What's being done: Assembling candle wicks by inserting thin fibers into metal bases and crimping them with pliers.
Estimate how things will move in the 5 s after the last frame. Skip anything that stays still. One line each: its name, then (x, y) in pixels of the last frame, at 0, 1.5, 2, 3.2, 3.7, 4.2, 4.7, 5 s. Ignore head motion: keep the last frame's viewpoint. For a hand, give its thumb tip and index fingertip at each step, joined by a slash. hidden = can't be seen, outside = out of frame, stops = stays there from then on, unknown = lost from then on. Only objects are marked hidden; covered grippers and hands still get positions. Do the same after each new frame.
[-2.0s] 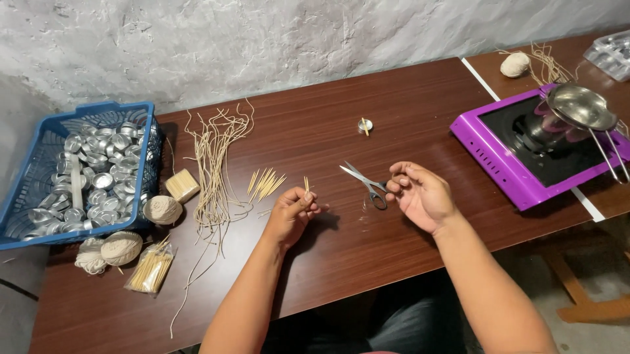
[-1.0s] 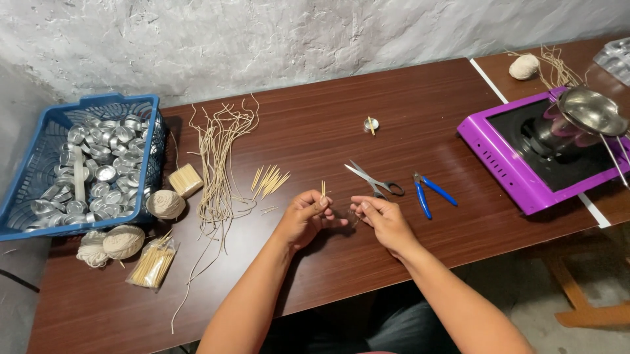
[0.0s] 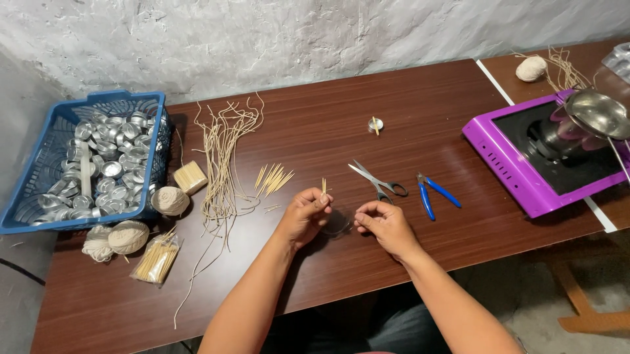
pair of wooden toothpicks: (325, 189) (302, 180) (292, 177) (332, 192) (353, 207) (367, 213) (347, 211) (348, 215)
coil of thin wire: (338, 223) (323, 220) (318, 212) (352, 232) (367, 241) (381, 242) (431, 192) (420, 186)
left hand: (329, 196)/(327, 201) (307, 189)/(303, 192) (296, 181)/(297, 185) (336, 201)/(333, 208) (357, 217)/(353, 223) (375, 224)/(371, 228) (354, 219)/(352, 224) (354, 223)/(351, 227)
right hand: (356, 214)/(357, 210) (369, 245)/(372, 253) (395, 226)/(396, 231) (520, 211)/(508, 204) (395, 215)/(398, 175) (394, 233)/(388, 235) (485, 165)/(489, 145) (434, 200)/(424, 187)

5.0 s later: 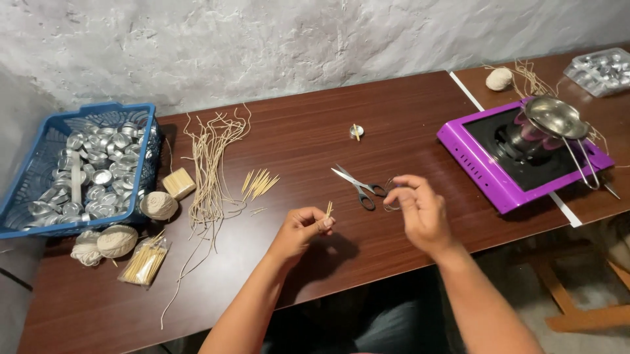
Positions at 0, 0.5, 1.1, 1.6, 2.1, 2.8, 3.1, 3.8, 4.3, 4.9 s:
pair of wooden toothpicks: (329, 211) (329, 215) (319, 204) (318, 196) (315, 196) (324, 206) stops
left hand: (335, 219)/(332, 223) (333, 224)/(330, 227) (322, 208)/(326, 209) (317, 202)/(320, 204) (315, 203)/(316, 204) (322, 213)/(324, 212) (324, 215)/(326, 214) (323, 213)/(322, 201) (322, 211)/(324, 203) (321, 210)/(320, 200)
right hand: (404, 193)/(396, 182) (329, 210)/(324, 215) (317, 194)/(319, 201) (332, 191)/(331, 191) (343, 192)/(326, 189) (338, 191)/(324, 178) (332, 194)/(328, 194) (330, 207)/(326, 204) (324, 199)/(321, 201) (318, 206)/(316, 201)

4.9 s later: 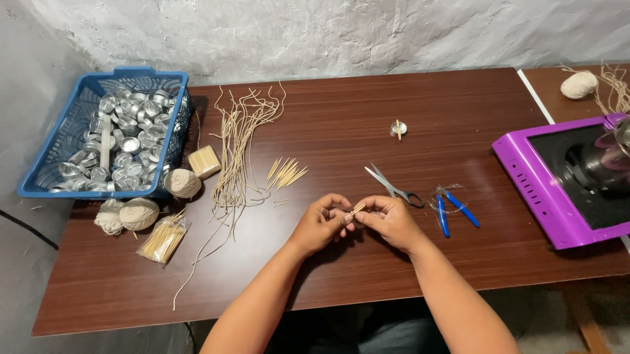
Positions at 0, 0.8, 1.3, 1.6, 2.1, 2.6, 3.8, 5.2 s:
pair of wooden toothpicks: (355, 210) (358, 220) (357, 221) (355, 211) (348, 217) (362, 229) (349, 212) (352, 213)
left hand: (351, 217)/(352, 206) (354, 223)/(351, 221) (351, 226)/(350, 226) (351, 217)/(352, 217) (344, 217)/(346, 219) (355, 231)/(356, 233) (341, 216)/(341, 218) (344, 218)/(347, 216)
right hand: (350, 215)/(349, 208) (356, 220)/(356, 221) (358, 222)/(358, 217) (358, 215)/(360, 216) (359, 213)/(353, 215) (360, 220)/(358, 224) (356, 215)/(357, 219) (357, 214)/(356, 217)

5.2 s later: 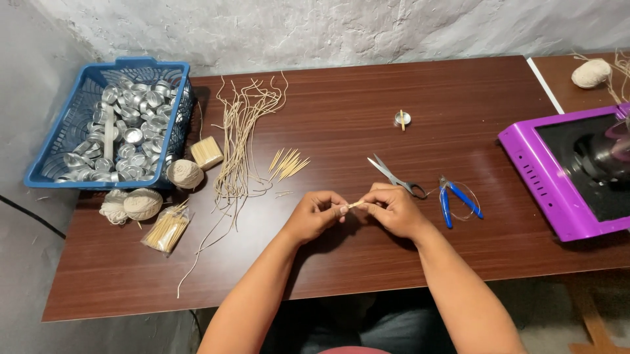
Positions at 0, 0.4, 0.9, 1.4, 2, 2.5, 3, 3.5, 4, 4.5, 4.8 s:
pair of wooden toothpicks: (354, 205) (346, 191) (344, 189) (345, 193) (342, 194) (344, 197) (345, 197) (339, 189) (344, 189) stops
blue-handled cutting pliers: (452, 197) (452, 197) (455, 198) (477, 216) (360, 221) (357, 221) (363, 219) (403, 215) (453, 197) (473, 192) (474, 194)
black-handled scissors: (393, 178) (393, 178) (393, 178) (393, 178) (393, 178) (393, 178) (393, 178) (393, 178) (404, 182) stops
left hand: (347, 209)/(349, 208) (341, 198)/(343, 197) (341, 195)/(341, 198) (341, 198)/(341, 202) (340, 199)/(341, 201) (341, 200)/(342, 203) (341, 200)/(342, 202) (336, 195)/(338, 195) (343, 197)/(342, 194) stops
right hand: (360, 206)/(358, 209) (391, 194)/(390, 170) (452, 220)/(462, 212) (496, 231)/(462, 225) (376, 234)/(374, 252) (371, 227)/(371, 248) (373, 223)/(365, 243) (403, 228)/(409, 230) (445, 212)/(456, 210) (461, 208)/(477, 205) (450, 205)/(470, 186)

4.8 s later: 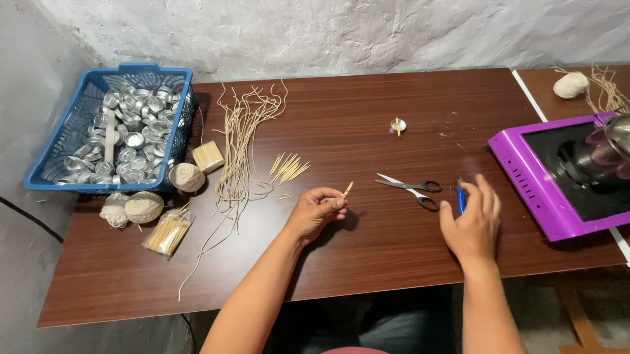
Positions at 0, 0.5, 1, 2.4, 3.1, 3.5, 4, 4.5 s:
pair of wooden toothpicks: (346, 192) (347, 197) (346, 192) (357, 203) (357, 206) (355, 196) (356, 200) (356, 203)
left hand: (344, 201)/(341, 195) (344, 204)/(344, 201) (343, 199)/(341, 196) (353, 209)/(354, 213) (351, 213)/(351, 216) (352, 205)/(354, 207) stops
right hand: (446, 205)/(465, 187) (348, 197)/(344, 194) (357, 196)/(354, 196) (359, 200)/(354, 197) (351, 208)/(350, 208) (357, 197)/(355, 187) (357, 201)/(356, 198) (353, 200)/(354, 199)

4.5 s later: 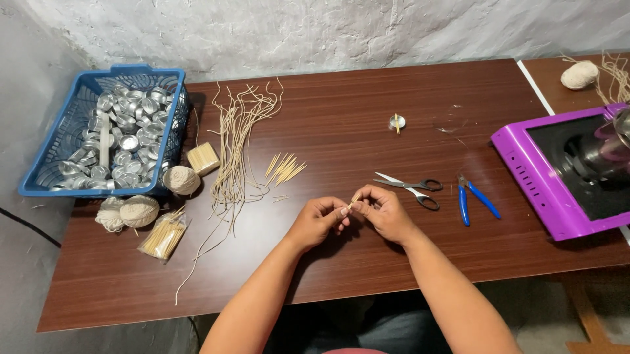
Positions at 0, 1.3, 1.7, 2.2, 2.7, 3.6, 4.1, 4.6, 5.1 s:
pair of wooden toothpicks: (351, 205) (354, 207) (355, 209) (354, 210) (354, 211) (340, 193) (345, 192) (356, 188) (355, 184)
left hand: (348, 210)/(352, 211) (348, 213)/(351, 216) (348, 218)/(350, 221) (349, 216)/(349, 219) (348, 218)/(350, 221) (340, 200)/(344, 196) (347, 206)/(349, 199) (350, 206)/(347, 197) (150, 117)/(146, 113)
right hand: (348, 203)/(349, 201) (347, 210)/(347, 202) (350, 213)/(349, 210) (350, 211)/(352, 212) (349, 212)/(352, 212) (351, 203)/(351, 196) (345, 202)/(344, 196) (354, 191)/(351, 196) (355, 188)/(351, 187)

